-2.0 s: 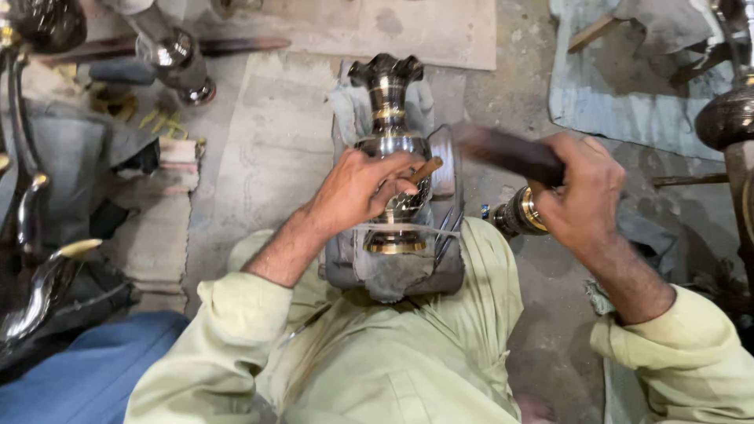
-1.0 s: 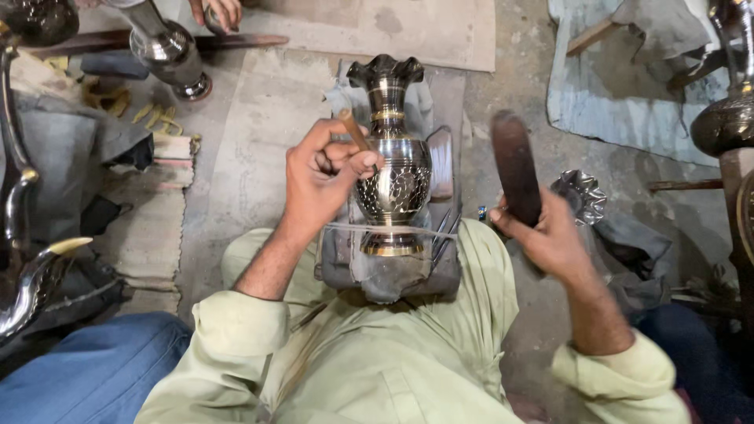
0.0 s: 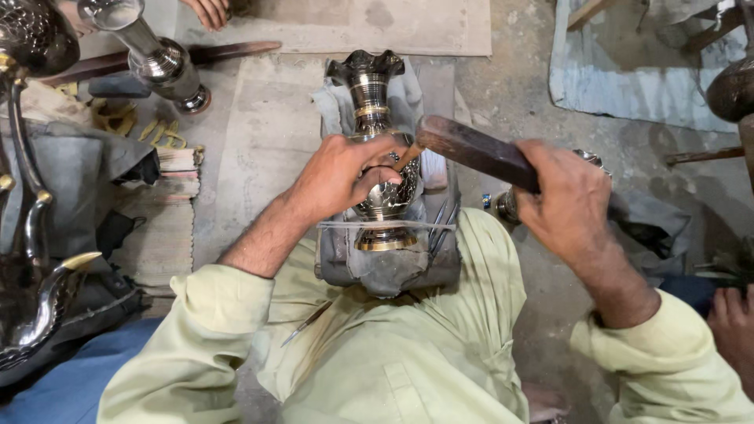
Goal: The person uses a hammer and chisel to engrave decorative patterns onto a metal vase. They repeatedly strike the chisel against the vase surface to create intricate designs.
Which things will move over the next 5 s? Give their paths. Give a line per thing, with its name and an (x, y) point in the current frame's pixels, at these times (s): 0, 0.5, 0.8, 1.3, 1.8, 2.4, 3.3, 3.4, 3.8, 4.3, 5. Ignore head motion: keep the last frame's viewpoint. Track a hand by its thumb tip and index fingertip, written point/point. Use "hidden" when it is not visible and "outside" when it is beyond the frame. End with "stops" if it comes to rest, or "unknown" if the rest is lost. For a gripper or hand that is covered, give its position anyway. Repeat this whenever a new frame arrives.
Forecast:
dark wooden mallet stick: (512, 165) (511, 160) (533, 149) (530, 155) (515, 165) (490, 188) (518, 143) (507, 148) (514, 153) (521, 155) (545, 169)
small wooden-handled chisel: (404, 159) (402, 163) (401, 164) (405, 162) (409, 163) (392, 149) (399, 157) (400, 155) (403, 154) (404, 164) (401, 175)
left hand: (399, 178)/(402, 147) (392, 176)/(401, 148) (386, 177)/(402, 149) (395, 180)/(404, 152) (381, 176)/(409, 149) (387, 172)/(397, 139) (387, 171)/(396, 144) (383, 169)/(397, 143) (380, 170)/(399, 144) (387, 172)/(405, 149) (376, 175)/(402, 154)
right hand: (522, 181)/(518, 143) (518, 175)/(520, 145) (517, 168)/(539, 146) (516, 173)/(534, 152) (526, 183)/(527, 153) (473, 218)/(481, 199) (509, 156)/(525, 137) (514, 162)/(516, 136) (517, 164)/(519, 145) (514, 166)/(526, 145) (517, 170)/(537, 144)

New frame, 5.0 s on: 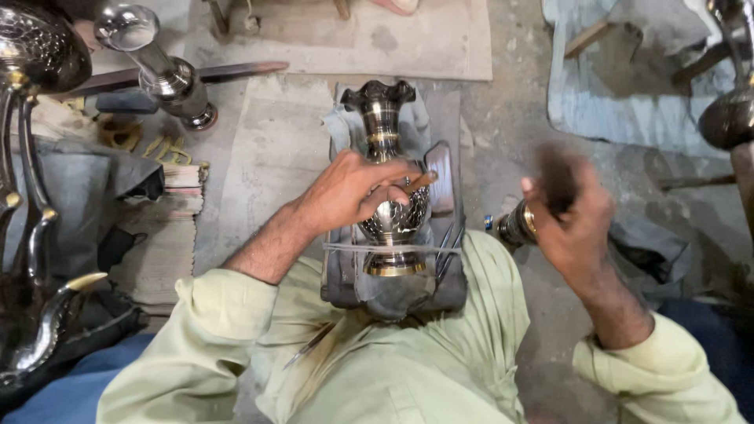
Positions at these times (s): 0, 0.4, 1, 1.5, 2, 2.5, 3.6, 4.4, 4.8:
dark wooden mallet stick: (558, 188) (518, 180) (536, 148) (518, 120) (532, 112) (526, 135) (576, 105) (540, 147) (535, 146)
small wooden-handled chisel: (417, 184) (416, 170) (409, 167) (400, 162) (398, 165) (402, 166) (398, 175) stops
left hand: (392, 183)/(420, 164) (394, 186)/(417, 160) (397, 182)/(409, 153) (399, 181)/(402, 148) (399, 180)/(404, 147) (389, 184)/(402, 153) (381, 180)/(399, 156) (388, 188)/(396, 163) (385, 184)/(392, 164)
right hand: (531, 188)/(552, 163) (522, 197)/(530, 175) (535, 158)/(540, 138) (513, 135)/(517, 117) (510, 129)/(529, 111) (528, 139)/(519, 126) (524, 132)/(537, 127) (540, 150)/(532, 132) (533, 152)/(522, 131)

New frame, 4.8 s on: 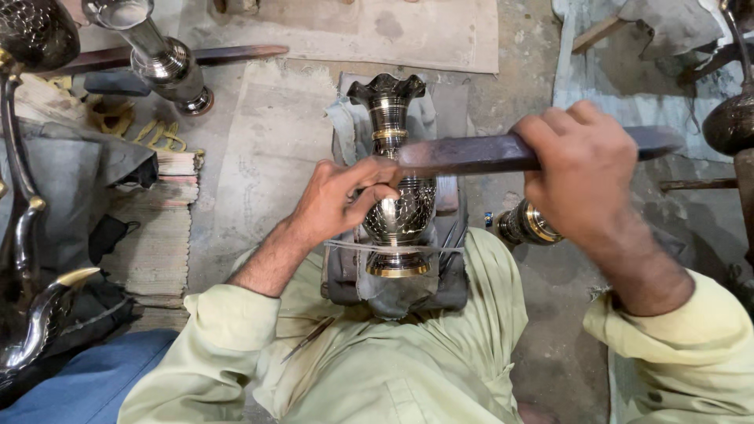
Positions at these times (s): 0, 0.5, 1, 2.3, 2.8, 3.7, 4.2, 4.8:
dark wooden mallet stick: (536, 151) (496, 244) (473, 268) (518, 215) (527, 221) (514, 226) (527, 223) (496, 248)
small wooden-handled chisel: (395, 178) (301, 184) (349, 150) (428, 178) (432, 184) (434, 185) (432, 184) (395, 146)
left hand: (384, 189)/(392, 169) (318, 202)/(307, 182) (365, 173)/(354, 149) (417, 189)/(431, 167) (419, 196)/(432, 172) (419, 204)/(432, 179) (419, 201)/(435, 180) (393, 173)/(397, 139)
right hand: (534, 157)/(524, 136) (478, 248)/(475, 236) (458, 264)/(454, 256) (512, 231)/(522, 192) (508, 223)/(527, 202) (506, 243)/(521, 214) (519, 238)/(537, 210) (482, 266)/(490, 245)

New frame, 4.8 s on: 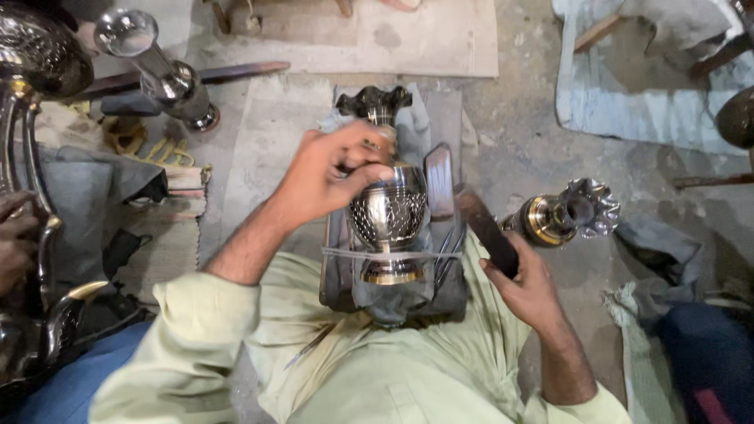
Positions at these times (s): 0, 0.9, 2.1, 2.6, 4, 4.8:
dark wooden mallet stick: (497, 245) (454, 146) (459, 69) (468, 76) (431, 95) (450, 102)
small wooden-handled chisel: (385, 148) (354, 165) (359, 166) (363, 164) (362, 166) (363, 159)
left hand: (385, 175)/(387, 141) (372, 175)/(351, 158) (378, 171)/(357, 156) stops
right hand: (484, 263)/(492, 242) (452, 164)/(456, 128) (455, 88)/(438, 53) (465, 94)/(443, 60) (440, 115)/(420, 79) (453, 121)/(427, 90)

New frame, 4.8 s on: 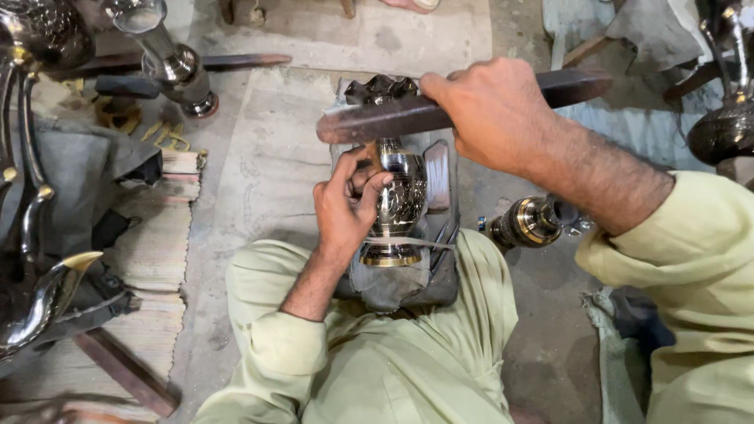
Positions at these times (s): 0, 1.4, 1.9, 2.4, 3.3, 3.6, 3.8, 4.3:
dark wooden mallet stick: (462, 107) (443, 86) (475, 115) (506, 231) (474, 278) (476, 252) (429, 238) (408, 250)
small wooden-handled chisel: (373, 158) (379, 161) (381, 161) (305, 189) (330, 185) (340, 185) (351, 196) (340, 198)
left hand: (384, 176)/(368, 153) (387, 180)/(373, 151) (384, 183)/(371, 157) (325, 202)/(312, 185) (350, 204)/(335, 181) (361, 202)/(346, 178) (376, 205)/(357, 186) (363, 207)/(340, 191)
right hand: (464, 125)/(441, 94) (445, 107)/(440, 79) (478, 131)/(458, 103) (499, 230)/(492, 235) (458, 269)/(459, 265) (447, 264)/(457, 247) (407, 266)/(425, 242) (405, 261)/(421, 246)

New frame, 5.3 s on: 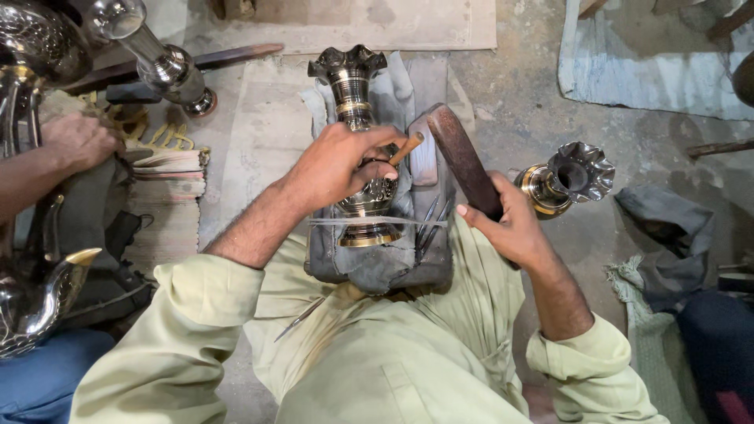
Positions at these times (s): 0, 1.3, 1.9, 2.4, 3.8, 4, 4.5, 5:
dark wooden mallet stick: (476, 185) (502, 151) (512, 116) (503, 122) (503, 136) (506, 149) (476, 147) (447, 97)
small wooden-handled chisel: (403, 151) (400, 147) (399, 138) (400, 142) (403, 147) (377, 136) (365, 135) (352, 139)
left hand: (397, 175)/(405, 143) (395, 168)/(395, 138) (394, 163)/(390, 133) (395, 163)/(394, 133) (392, 169)/(398, 142) (380, 155)/(386, 126) (375, 157)/(360, 129) (367, 155)/(344, 127)
right hand: (459, 209)/(468, 187) (495, 164)/(511, 137) (501, 136)/(504, 109) (497, 138)/(511, 117) (502, 153)/(509, 128) (502, 162)/(498, 141) (464, 170)/(481, 156) (446, 110)/(452, 88)

